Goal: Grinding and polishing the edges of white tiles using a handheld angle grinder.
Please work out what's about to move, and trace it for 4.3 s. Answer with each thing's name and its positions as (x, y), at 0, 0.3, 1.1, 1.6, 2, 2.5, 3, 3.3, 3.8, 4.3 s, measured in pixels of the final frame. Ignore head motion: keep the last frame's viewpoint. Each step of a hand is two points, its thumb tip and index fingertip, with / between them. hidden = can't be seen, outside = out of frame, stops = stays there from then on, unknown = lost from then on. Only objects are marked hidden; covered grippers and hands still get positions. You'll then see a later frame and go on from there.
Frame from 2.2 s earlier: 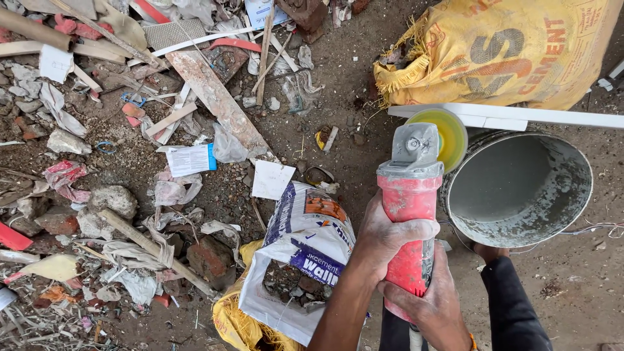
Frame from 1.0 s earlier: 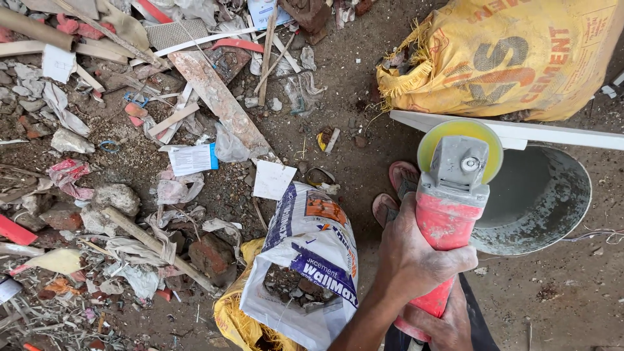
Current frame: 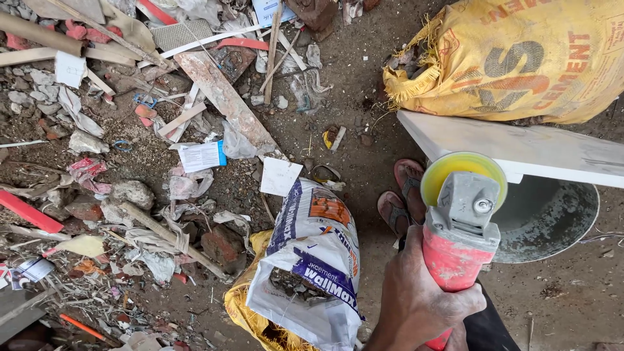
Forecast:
red angle grinder with yellow pad: (458, 252) (377, 240) (377, 278) (347, 296) (298, 309) (271, 269) (300, 250) (305, 248) (307, 241) (308, 252)
left hand: (475, 288)/(438, 236) (407, 264)/(386, 226) (388, 299)/(372, 273) (347, 320)/(334, 291) (292, 335)/(299, 301) (288, 272)/(275, 264) (316, 253)/(305, 258) (321, 248)/(309, 255) (319, 240)/(304, 256) (325, 255)/(312, 254)
right hand: (373, 321)/(390, 264) (373, 327)/(388, 269) outside/(430, 316) outside/(403, 315) outside/(330, 350) (301, 299)/(303, 280) (323, 264)/(326, 250) (333, 261)/(332, 244) (339, 261)/(328, 231) (335, 277)/(332, 253)

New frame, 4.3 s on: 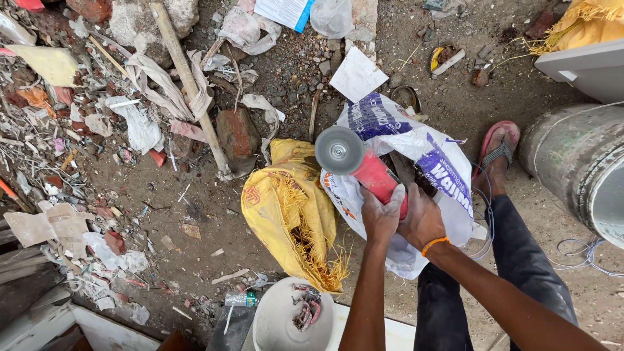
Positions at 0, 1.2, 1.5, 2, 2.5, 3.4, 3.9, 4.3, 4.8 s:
red angle grinder with yellow pad: (371, 175) (401, 201) (406, 200) (409, 200) (413, 198) (426, 202) (427, 204) (424, 201) (443, 211)
left hand: (400, 186)/(372, 182) (432, 213)/(403, 211) (435, 210)/(403, 213) (435, 206)/(400, 210) (438, 203)/(403, 206) (450, 224)/(423, 216) (448, 222)/(422, 216) (441, 225)/(417, 217) (444, 235)/(428, 222)
right hand: (393, 219)/(404, 188) (425, 246)/(436, 214) (430, 239)/(442, 209) (428, 236)/(441, 208) (433, 237)/(444, 204) (445, 226)/(456, 198) (443, 224)/(454, 206) (440, 219)/(448, 205) (444, 236)/(452, 206)

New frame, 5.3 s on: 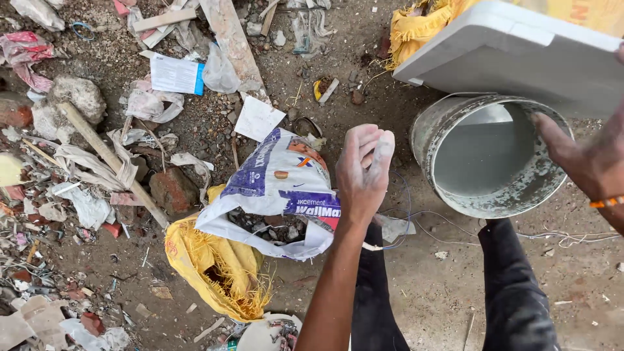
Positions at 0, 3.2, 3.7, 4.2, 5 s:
large white tile with rounded corners: (522, 59) outside (455, 203) (524, 186) (552, 195)
left hand: (388, 140)/(374, 128) outside unknown

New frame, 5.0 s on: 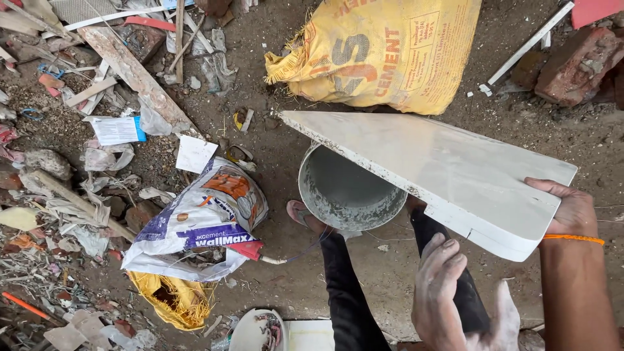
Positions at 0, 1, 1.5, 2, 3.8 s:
large white tile with rounded corners: (449, 171) (455, 183) (454, 183) (444, 180) (475, 173)
left hand: (504, 275)/(459, 253) (501, 269)/(455, 220) (534, 251)/(525, 202) (539, 229)/(514, 189) (458, 131)/(452, 141)
right hand: (537, 184)/(530, 174) (544, 190)/(533, 187) (561, 186)/(548, 185) (557, 186)/(552, 183) unknown

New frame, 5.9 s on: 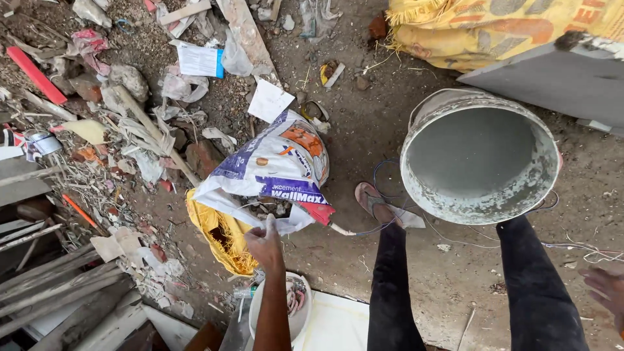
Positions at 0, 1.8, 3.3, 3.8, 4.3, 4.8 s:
red angle grinder with yellow pad: (314, 210) (532, 317) outside (515, 324) (501, 321) (491, 318)
left hand: (271, 216)/(262, 230) outside outside outside outside outside

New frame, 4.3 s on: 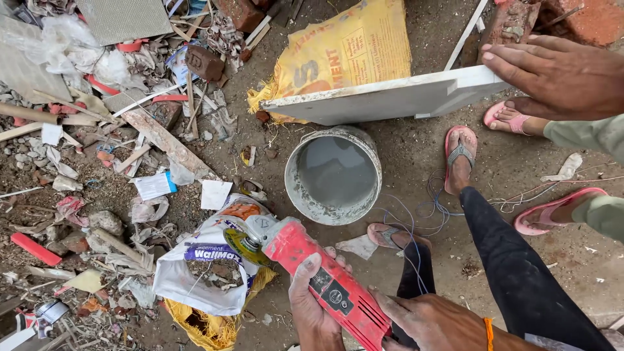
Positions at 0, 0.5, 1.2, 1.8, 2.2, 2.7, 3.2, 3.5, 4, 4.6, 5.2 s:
red angle grinder with yellow pad: (297, 255) (294, 256) (323, 260) (363, 236) (379, 212) (378, 202) (378, 188) (421, 167) (471, 127) (458, 148) (454, 161)
left hand: (315, 259)/(315, 245) (315, 266)/(315, 249) (345, 278)/(340, 250) (384, 262)/(377, 221) (412, 219)/(404, 194) (416, 191)/(387, 183) (412, 189)/(377, 172) (457, 169)/(425, 159) (506, 130)/(470, 116) (505, 129)/(468, 117) (498, 137)/(459, 124)
right hand: (389, 350)/(377, 295) (396, 344)/(374, 288) (374, 167)/(379, 105) (436, 53)/(413, 27) (487, 115)/(462, 76) (512, 110)/(489, 94) (457, 127)/(469, 74) (491, 107)/(509, 70) (490, 180)/(459, 195) (486, 178)/(452, 183) (475, 197)/(450, 197)

